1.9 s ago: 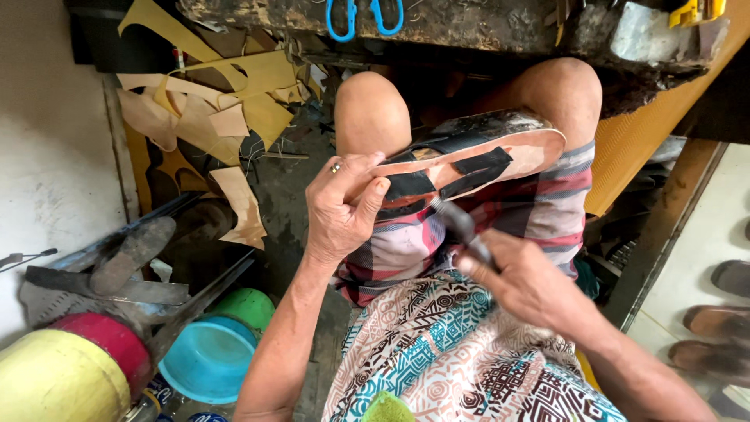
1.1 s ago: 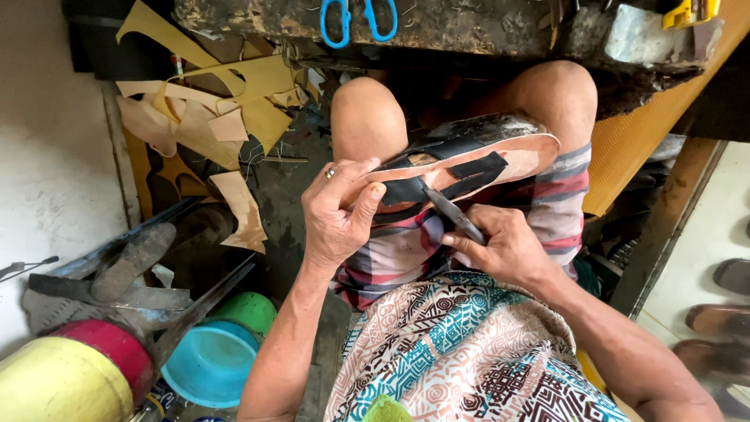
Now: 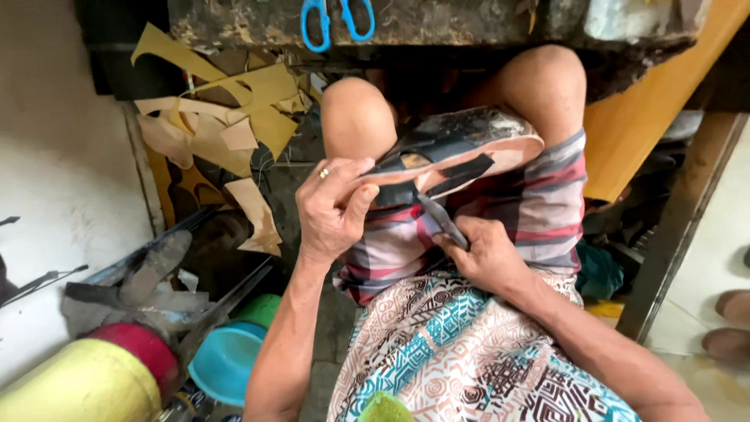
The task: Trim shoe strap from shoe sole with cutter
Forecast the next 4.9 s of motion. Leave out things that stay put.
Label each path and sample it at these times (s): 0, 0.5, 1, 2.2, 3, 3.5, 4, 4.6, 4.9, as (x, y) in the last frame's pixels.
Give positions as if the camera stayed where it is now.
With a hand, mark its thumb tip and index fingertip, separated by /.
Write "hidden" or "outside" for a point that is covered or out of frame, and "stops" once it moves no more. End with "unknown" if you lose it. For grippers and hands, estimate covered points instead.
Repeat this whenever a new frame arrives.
black-strapped sandal on a shoe last: (443, 158) (438, 157) (436, 160) (427, 160) (425, 165) (426, 173) (416, 166) (410, 163) (405, 169)
metal lasting pliers: (443, 220) (438, 216) (470, 234) (405, 205) (404, 200) (428, 205) (522, 149) (512, 151) (492, 54)
left hand: (374, 182)/(374, 163) (389, 184)/(372, 160) (393, 186)/(375, 164) (366, 193)/(367, 154) (365, 190)/(372, 155) (367, 189)/(376, 167) (357, 173)/(367, 154) (354, 166)/(361, 149) (348, 176)/(345, 145)
right hand: (441, 239)/(459, 247) (437, 237)/(455, 248) (476, 261)/(496, 273) (419, 226)/(435, 228) (415, 216)/(431, 221) (423, 222)/(443, 224) (489, 176)/(488, 201) (484, 176)/(484, 200) (468, 95)/(493, 88)

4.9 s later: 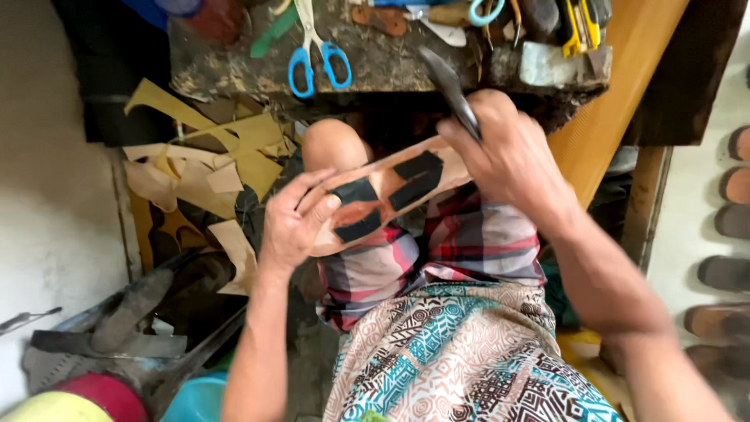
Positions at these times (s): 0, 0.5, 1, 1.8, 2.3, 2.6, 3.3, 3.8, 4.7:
black-strapped sandal on a shoe last: (387, 193) (395, 198) (403, 245) (416, 182) (423, 176) (426, 169) (449, 209) (472, 212) (472, 223)
metal lasting pliers: (451, 91) (363, 37) (373, 42) (391, 51) stops
left hand: (336, 200)/(333, 174) (336, 249)/(331, 222) (360, 291)/(354, 275) (429, 211)/(408, 184) (445, 224)/(429, 192) (452, 211)/(426, 179) (408, 164)/(440, 189) (444, 200)/(457, 172) (457, 263)/(455, 218)
right hand: (436, 127)/(456, 123) (383, 70)/(387, 43) (417, 200)/(420, 187) (479, 195)/(493, 169) (500, 204)/(509, 177) (497, 203)/(509, 176) (494, 216)/(500, 181) (507, 219)/(487, 197) (492, 262)/(495, 237)

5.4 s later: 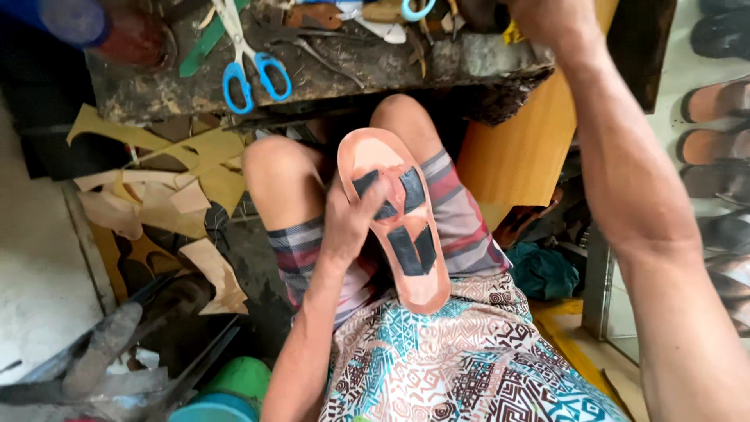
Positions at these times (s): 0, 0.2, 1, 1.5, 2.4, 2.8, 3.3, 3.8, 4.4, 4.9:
yellow and black utility cutter: (532, 22) (537, 18) (470, 228) (470, 230) (469, 219) (468, 217) (460, 212) (451, 207) (465, 223) (464, 223)
left hand: (385, 176)/(399, 170) (361, 155)/(367, 158) (353, 141)/(368, 134) (353, 141)/(370, 133) (347, 143)/(366, 153) (347, 143)/(360, 162) (346, 144)/(349, 165) stops

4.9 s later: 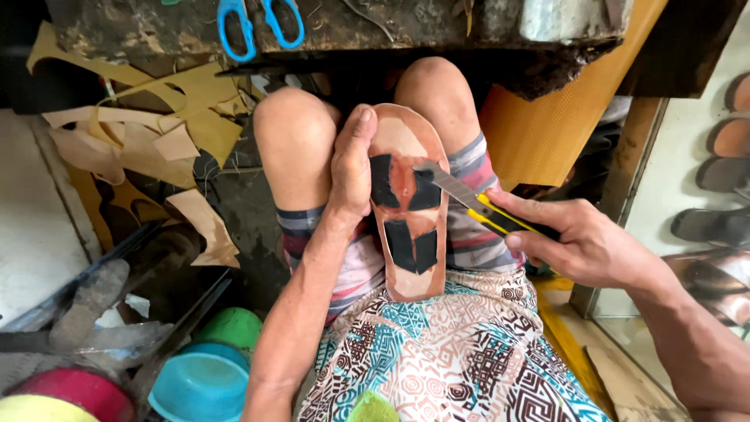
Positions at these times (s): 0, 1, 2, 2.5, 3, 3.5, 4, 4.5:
yellow and black utility cutter: (492, 216) (477, 222) (480, 226) (482, 226) (480, 232) (464, 224) (465, 232) (472, 238)
left hand: (369, 116)/(367, 144) (365, 116)/(370, 141) (354, 113)/(384, 115) (356, 113)/(384, 115) (358, 114)/(378, 116) (358, 114)/(383, 117) (359, 117)/(377, 125) (359, 118)/(381, 119)
right hand: (514, 243)/(490, 194) (500, 251)/(477, 202) (497, 262)/(489, 213) (497, 259)/(486, 208) (493, 261)/(481, 208) (483, 258)/(468, 208) (486, 265)/(470, 216) (487, 272)/(475, 225)

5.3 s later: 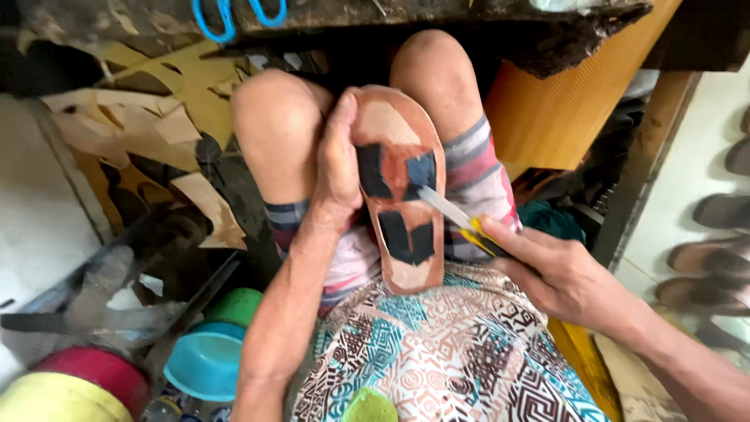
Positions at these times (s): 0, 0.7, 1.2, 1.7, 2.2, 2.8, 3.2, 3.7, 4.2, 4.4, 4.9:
yellow and black utility cutter: (480, 237) (503, 230) (466, 225) (480, 234) (484, 230) (498, 225) (472, 229) (483, 236) (491, 247) (531, 239) (503, 232)
left hand: (349, 101)/(377, 104) (362, 98)/(385, 94) (352, 97)/(381, 106) (350, 99)/(380, 107) (349, 98)/(373, 107) (353, 95)/(377, 104) (354, 94)/(375, 108) (349, 96)/(372, 100) (348, 114)/(364, 98) (379, 154)/(371, 98) (419, 194)/(420, 173)
right hand: (504, 273)/(487, 222) (506, 259)/(508, 215) (486, 257)/(470, 205) (501, 264)/(481, 214) (511, 259)/(485, 210) (510, 259)/(503, 208) (491, 263)/(479, 213) (503, 268)/(485, 218) (520, 279)/(495, 233) (544, 266)/(533, 217) (502, 257)/(510, 212)

